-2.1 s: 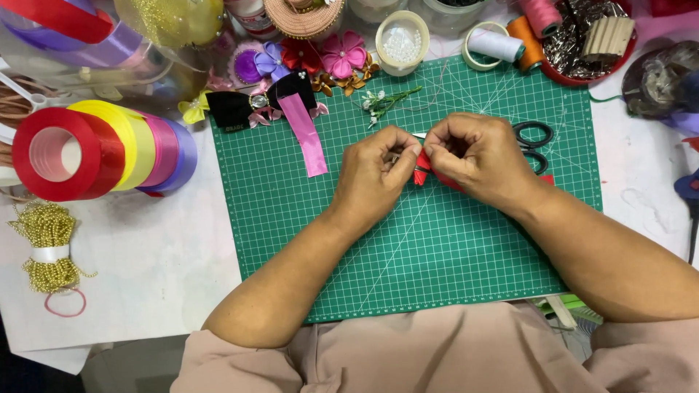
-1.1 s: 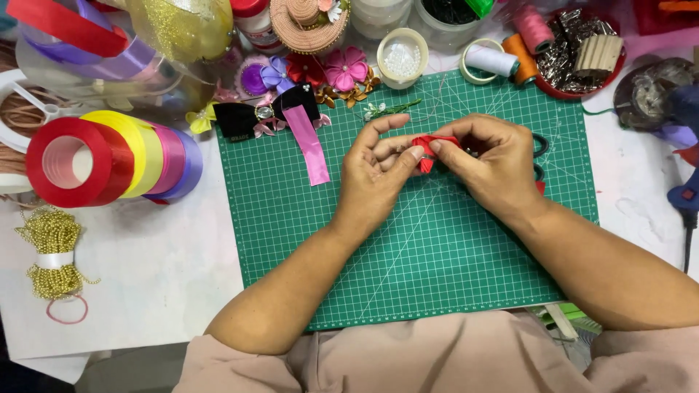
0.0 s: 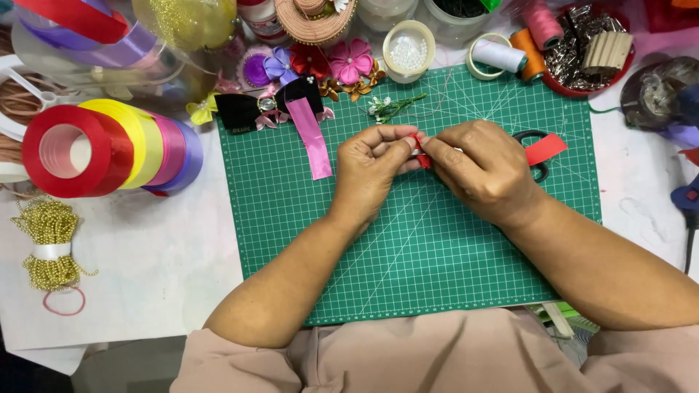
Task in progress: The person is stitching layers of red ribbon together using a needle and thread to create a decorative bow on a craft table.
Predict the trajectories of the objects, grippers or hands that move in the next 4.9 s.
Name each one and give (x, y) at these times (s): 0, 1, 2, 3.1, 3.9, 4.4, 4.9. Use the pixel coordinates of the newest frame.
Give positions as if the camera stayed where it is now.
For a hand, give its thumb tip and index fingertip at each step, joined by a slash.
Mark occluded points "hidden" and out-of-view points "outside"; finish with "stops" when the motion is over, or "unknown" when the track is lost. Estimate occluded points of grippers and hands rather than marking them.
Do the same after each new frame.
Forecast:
red satin ribbon: (423, 155) (423, 151) (423, 152) (416, 139) (415, 143) (413, 144) (416, 151)
left hand: (417, 139)/(417, 126) (416, 137)/(418, 124) (415, 136)/(417, 128) (411, 133)/(412, 124) (409, 129)/(409, 125) (405, 129)/(402, 119) (414, 138)/(404, 121)

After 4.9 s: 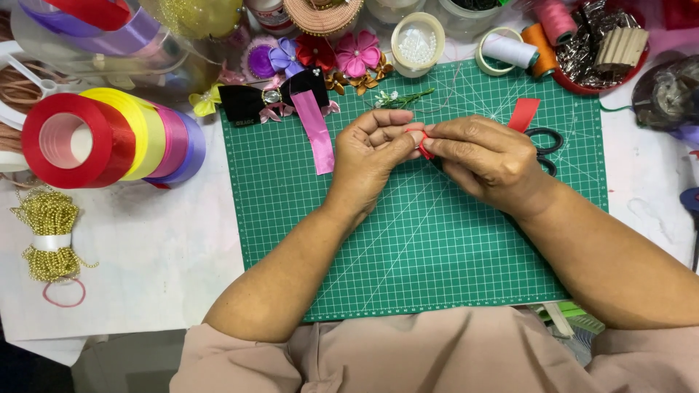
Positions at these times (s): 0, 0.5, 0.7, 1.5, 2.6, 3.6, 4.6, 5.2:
red satin ribbon: (424, 147) (423, 148) (423, 149) (423, 148) (413, 186) (434, 110) (424, 100) (433, 110)
metal alligator hair clip: hidden hidden hidden (410, 155) (401, 197) (426, 147) (421, 146) (426, 141)
left hand: (422, 134)/(411, 116) (421, 136)/(411, 116) (419, 135)/(410, 116) (418, 140)/(403, 113) (411, 185)/(425, 151) (419, 133)/(397, 96) (411, 122)/(375, 83) (418, 131)/(381, 88)
right hand: (432, 143)/(425, 146) (436, 144)/(427, 147) (435, 145)/(428, 149) (423, 150)/(426, 154) (426, 190)/(416, 196) (422, 158)/(431, 149) (416, 160)/(425, 168) (423, 156)/(429, 165)

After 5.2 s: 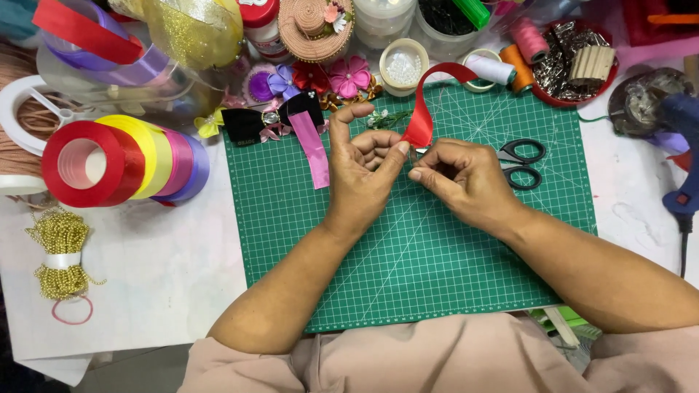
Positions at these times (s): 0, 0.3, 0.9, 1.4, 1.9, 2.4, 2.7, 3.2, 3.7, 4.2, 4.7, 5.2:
red satin ribbon: (419, 126) (420, 126) (424, 144) (417, 154) (413, 139) (427, 160) (422, 155) (426, 154) (433, 145) stops
metal alligator hair clip: (415, 155) (415, 155) (405, 182) (395, 165) (385, 149) (386, 143) (387, 146) (389, 143) (395, 148) stops
left hand: (406, 146)/(370, 107) (406, 146)/(372, 108) (403, 164)/(396, 116) (413, 160)/(404, 123) (416, 148)/(409, 129) (407, 155)/(398, 112) (412, 154)/(389, 112) (410, 154)/(382, 106) (415, 159)/(383, 104) (416, 157)/(379, 106) (416, 157)/(379, 111) (425, 162)/(384, 109)
right hand: (413, 168)/(419, 177) (408, 176)/(415, 181) (452, 137)/(461, 118) (433, 158)/(425, 158) (424, 146)/(422, 150) (432, 157)/(436, 117) (428, 168)/(415, 163) (423, 165)/(418, 153) (428, 156)/(430, 152) (425, 155)/(428, 148) (424, 151)/(428, 145) (425, 148)/(430, 141)

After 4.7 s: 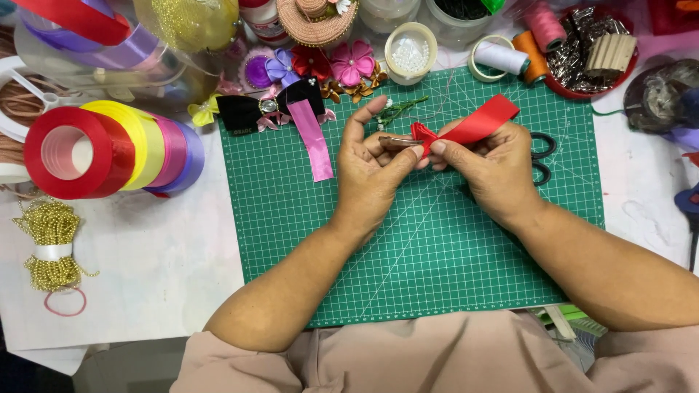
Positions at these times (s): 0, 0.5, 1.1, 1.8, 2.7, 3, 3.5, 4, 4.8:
red satin ribbon: (439, 138) (439, 135) (436, 133) (439, 125) (434, 51) (432, 58) stops
metal alligator hair clip: (399, 142) (401, 139) (398, 133) (397, 128) (388, 50) (382, 67) (379, 65) (378, 68) (372, 65)
left hand: (421, 151)/(383, 101) (430, 157)/(388, 99) (424, 150)/(382, 97) (422, 144)/(378, 89) (386, 65)/(371, 21) (417, 86)/(368, 14) (412, 77)/(360, 15) (413, 81)/(365, 23) (403, 78)/(355, 21)
right hand: (429, 144)/(433, 138) (431, 141)/(436, 133) (428, 138)/(432, 133) (427, 130)/(432, 116) (426, 56)/(421, 54) (419, 72)/(419, 67) (415, 70)/(418, 82) (415, 77)/(414, 87) (415, 85)/(410, 77)

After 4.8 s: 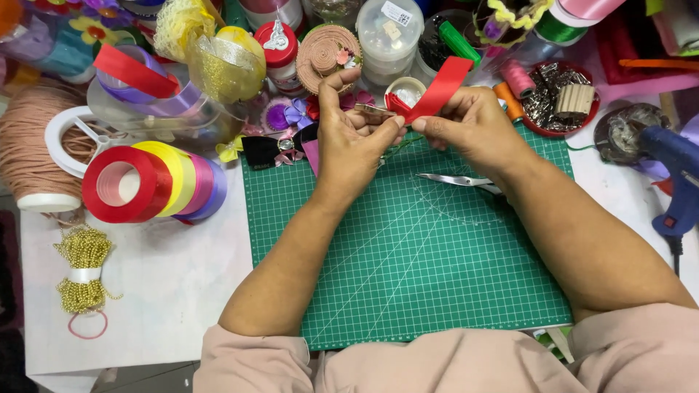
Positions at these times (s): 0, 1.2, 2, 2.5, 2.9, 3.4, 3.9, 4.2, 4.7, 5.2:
red satin ribbon: (424, 105) (402, 96) (409, 112) (414, 111) stops
metal alligator hair clip: (375, 110) (358, 106) (369, 114) (375, 118) (378, 124) (384, 124) (379, 123) (378, 124) (377, 125) (372, 124)
left hand: (401, 120)/(361, 77) (390, 108)/(379, 82) (398, 117)/(396, 101) (403, 123)/(394, 86) (406, 128)/(396, 91) (416, 129)/(405, 96) (413, 130)/(402, 98) (411, 132)/(401, 99) (405, 134)/(387, 94) (397, 136)/(391, 105)
right hand: (410, 125)/(407, 119) (427, 131)/(437, 111) (415, 122)/(424, 116) (417, 114)/(417, 114) (407, 113)/(415, 112) (413, 110)/(421, 109) (409, 112)/(417, 111) (407, 114)/(415, 112) (404, 127)/(411, 105) (410, 145)/(411, 67)

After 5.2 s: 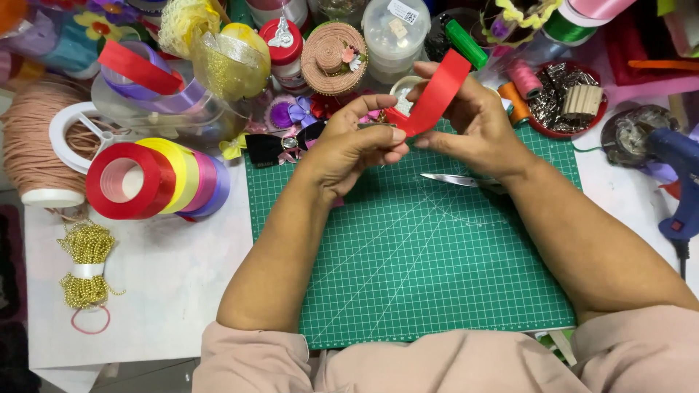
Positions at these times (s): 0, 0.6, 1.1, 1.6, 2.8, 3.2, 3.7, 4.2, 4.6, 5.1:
red satin ribbon: (424, 112) (438, 159) (444, 150) (434, 117) (435, 108) (437, 107) (444, 110) (428, 111) (434, 129) (431, 132)
metal alligator hair clip: (377, 123) (397, 144) (398, 145) (398, 121) (402, 127) (400, 128) (398, 133) (383, 129) hidden hidden
left hand: (402, 135)/(396, 104) (418, 168)/(423, 127) (421, 168)/(427, 136) (421, 136)/(419, 122) (419, 137)/(421, 121) (432, 140)/(420, 120) (425, 140)/(423, 126) (424, 125)/(420, 119) (418, 120)/(414, 117) (418, 119)/(415, 115)
right hand: (415, 145)/(417, 66) (431, 176)/(430, 159) (430, 171)/(430, 158) (428, 128)/(427, 121) (418, 116)/(430, 115) (418, 115)/(426, 112) (417, 121)/(420, 118) (423, 114)/(425, 105) (423, 120)/(417, 112) (420, 126)/(414, 112)

